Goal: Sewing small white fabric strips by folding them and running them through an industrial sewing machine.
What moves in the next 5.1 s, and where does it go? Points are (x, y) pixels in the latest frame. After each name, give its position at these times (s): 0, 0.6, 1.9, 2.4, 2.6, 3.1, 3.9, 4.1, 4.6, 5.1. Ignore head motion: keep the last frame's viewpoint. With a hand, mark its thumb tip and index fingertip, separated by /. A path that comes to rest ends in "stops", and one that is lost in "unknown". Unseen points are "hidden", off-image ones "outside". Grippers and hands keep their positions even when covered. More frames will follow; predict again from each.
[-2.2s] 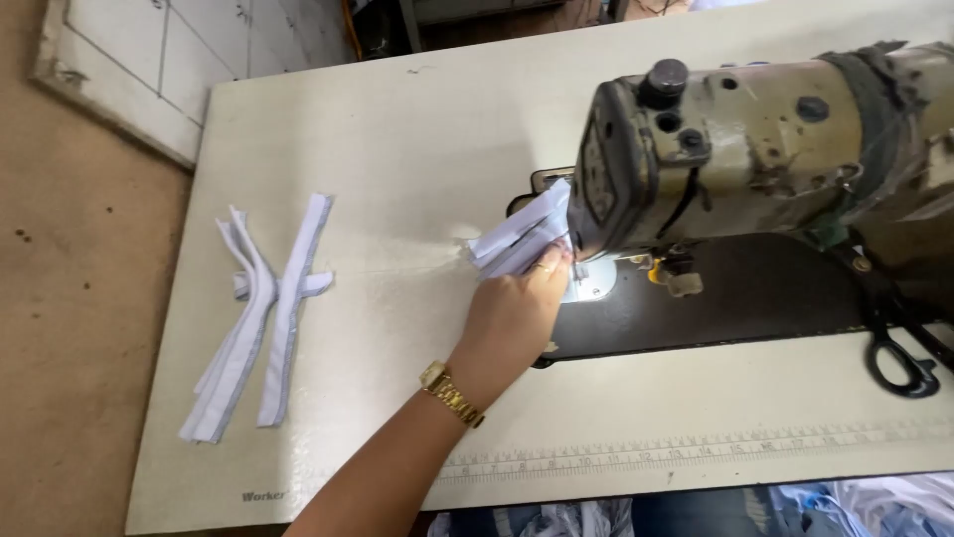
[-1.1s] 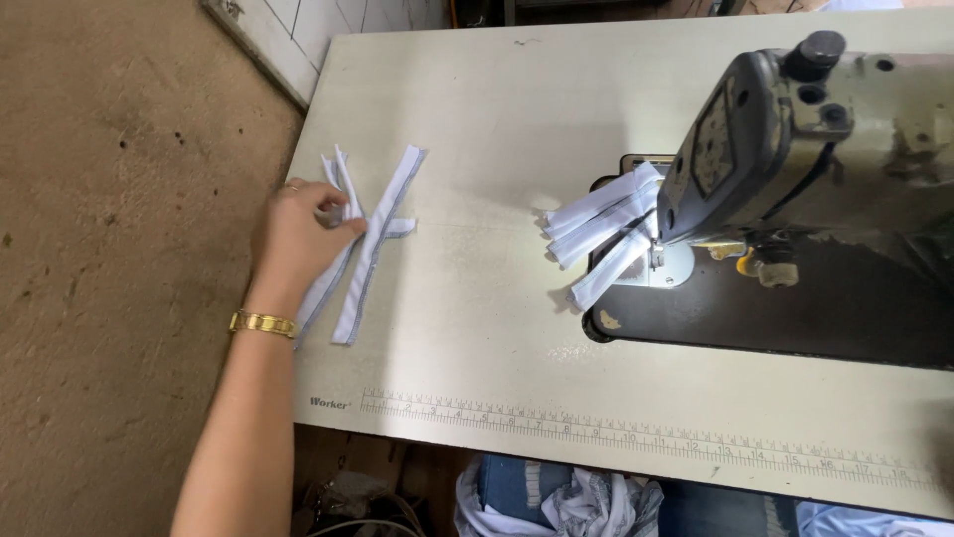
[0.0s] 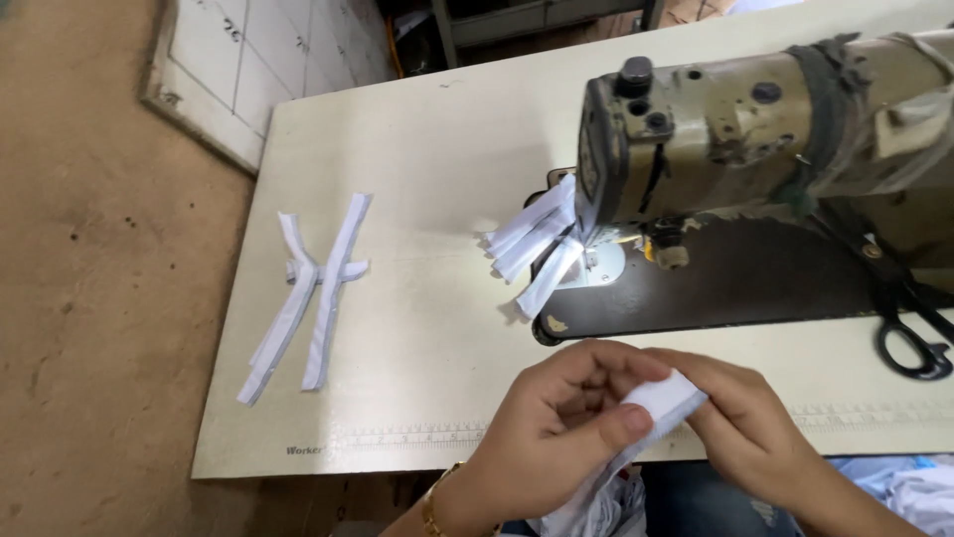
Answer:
white fabric strip with gray stitched edge: (629, 440) (671, 339) (648, 351) (634, 333) (636, 337) (622, 379) (603, 366) (601, 361) (615, 356) (624, 389)
left hand: (649, 413)/(663, 376) (627, 367)/(603, 315) (633, 359)/(653, 357) (648, 359)/(651, 337) (647, 358)/(648, 336) (686, 396)/(661, 348) (653, 381)/(641, 381) (634, 370)/(630, 354) (632, 389)/(628, 386) (608, 367)/(606, 345)
right hand: (680, 387)/(643, 360) (673, 355)/(630, 354) (652, 359)/(668, 368) (651, 404)/(649, 373) (666, 391)/(657, 371) (706, 373)/(696, 359) (667, 393)/(669, 397) (664, 392)/(666, 402) (704, 380)/(668, 370) (655, 405)/(641, 399)

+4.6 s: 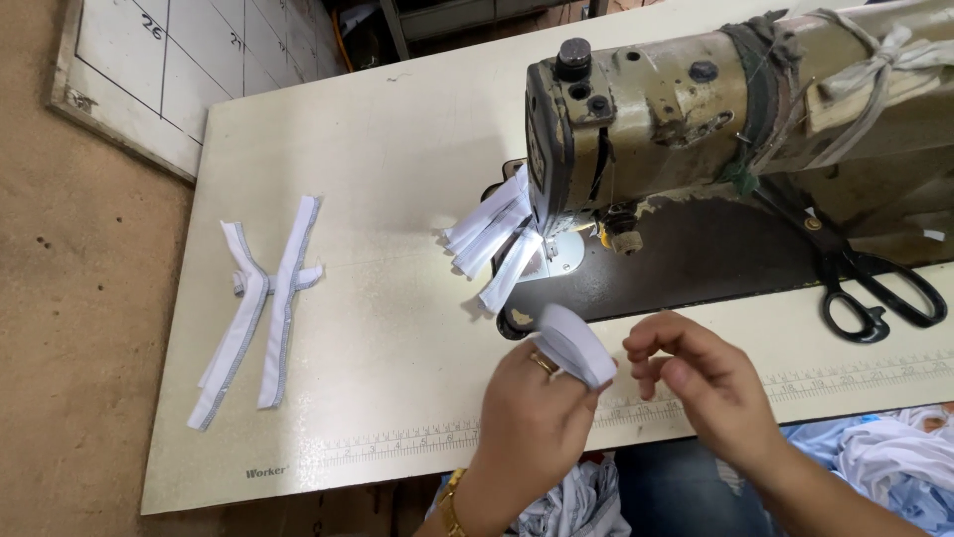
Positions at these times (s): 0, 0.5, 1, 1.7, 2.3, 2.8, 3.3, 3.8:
white fabric strip with gray stitched edge: (575, 346) (585, 379) (595, 401) (611, 374) (561, 317) (536, 301) (549, 285) (540, 264)
left hand: (593, 379)/(589, 375) (565, 359)/(563, 336) (637, 453)/(625, 393) (607, 385)/(607, 387) (511, 337)/(516, 327) (495, 328)/(504, 296) (519, 320)/(555, 296) (512, 298)/(539, 281)
right hand: (662, 363)/(628, 356) (618, 392)/(604, 387) (646, 414)/(627, 388) (635, 360)/(619, 346) (604, 288)/(615, 295) (579, 266)/(600, 271) (572, 272)/(595, 274) (555, 248)/(569, 248)

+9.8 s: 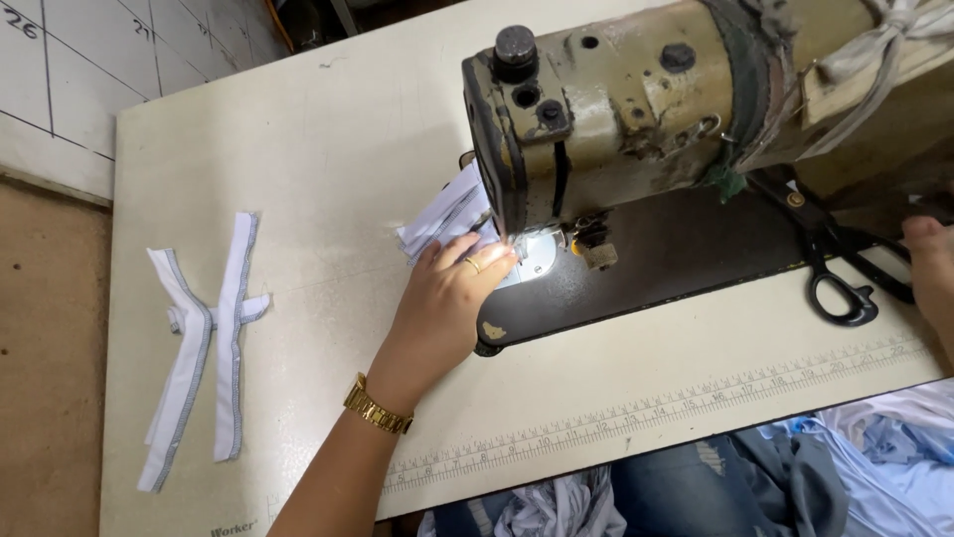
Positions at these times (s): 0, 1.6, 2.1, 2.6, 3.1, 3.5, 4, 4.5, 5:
white fabric strip with gray stitched edge: (484, 263) (468, 281) stops
white fabric strip with gray stitched edge: (191, 362) (191, 362) (202, 342) (144, 369) (574, 524) (591, 488) (598, 415) (567, 404) (575, 442)
left hand: (449, 289)/(512, 259) (410, 292)/(429, 246) (212, 301)/(181, 311) (130, 343)/(133, 343) outside/(592, 512) unknown

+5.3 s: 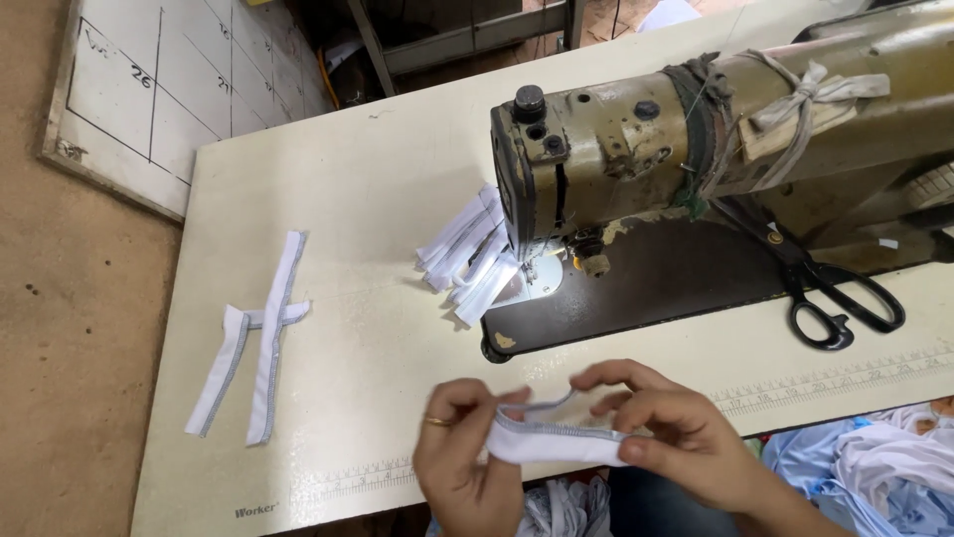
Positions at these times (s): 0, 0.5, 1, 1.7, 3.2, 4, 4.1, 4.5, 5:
white fabric strip with gray stitched edge: (552, 442) (560, 448) (590, 433) (587, 392) (570, 375) (568, 368) (564, 376) (573, 411) (594, 479)
left hand: (509, 412)/(519, 393) (513, 419)/(532, 399) (547, 501)/(529, 465) (518, 424)/(507, 425) (496, 386)/(482, 352) (487, 366)/(444, 325) (482, 359)/(432, 322) (564, 400)/(483, 333) (570, 420)/(605, 401)
right hand: (620, 446)/(611, 446) (621, 455)/(614, 454) (648, 415)/(655, 399) (653, 384)/(664, 369) (645, 364)/(655, 379) (635, 385)/(647, 383) (631, 407)/(644, 403) (620, 453)/(600, 388) (634, 467)/(616, 466)

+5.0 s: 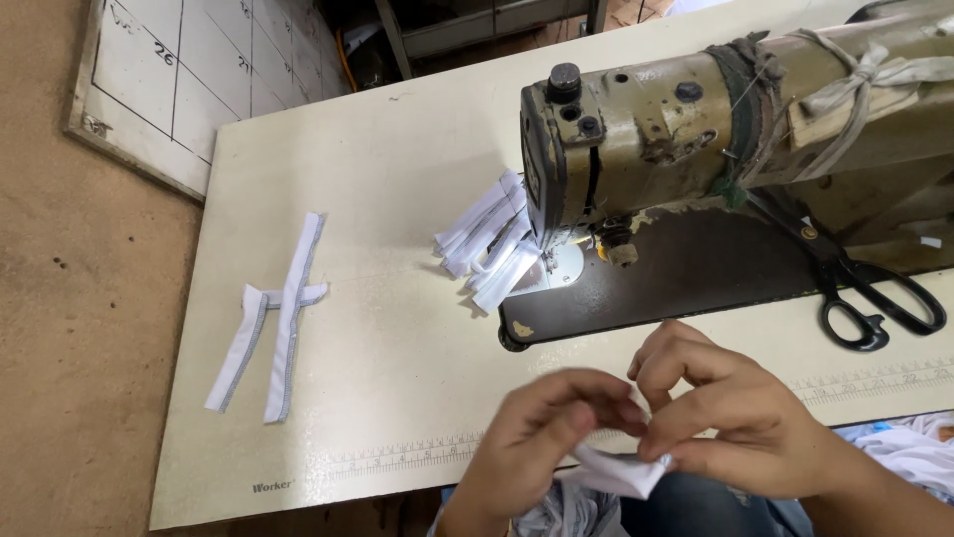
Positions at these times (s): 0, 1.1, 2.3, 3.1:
white fabric strip with gray stitched edge: (620, 468) (544, 297) (547, 278) (544, 277)
left hand: (594, 409)/(629, 392) (518, 299)/(513, 306) (530, 299)/(537, 310) (528, 297)/(548, 287)
right hand: (661, 458)/(642, 457) (577, 282)/(592, 284) (569, 266)/(577, 256) (561, 269)/(568, 251)

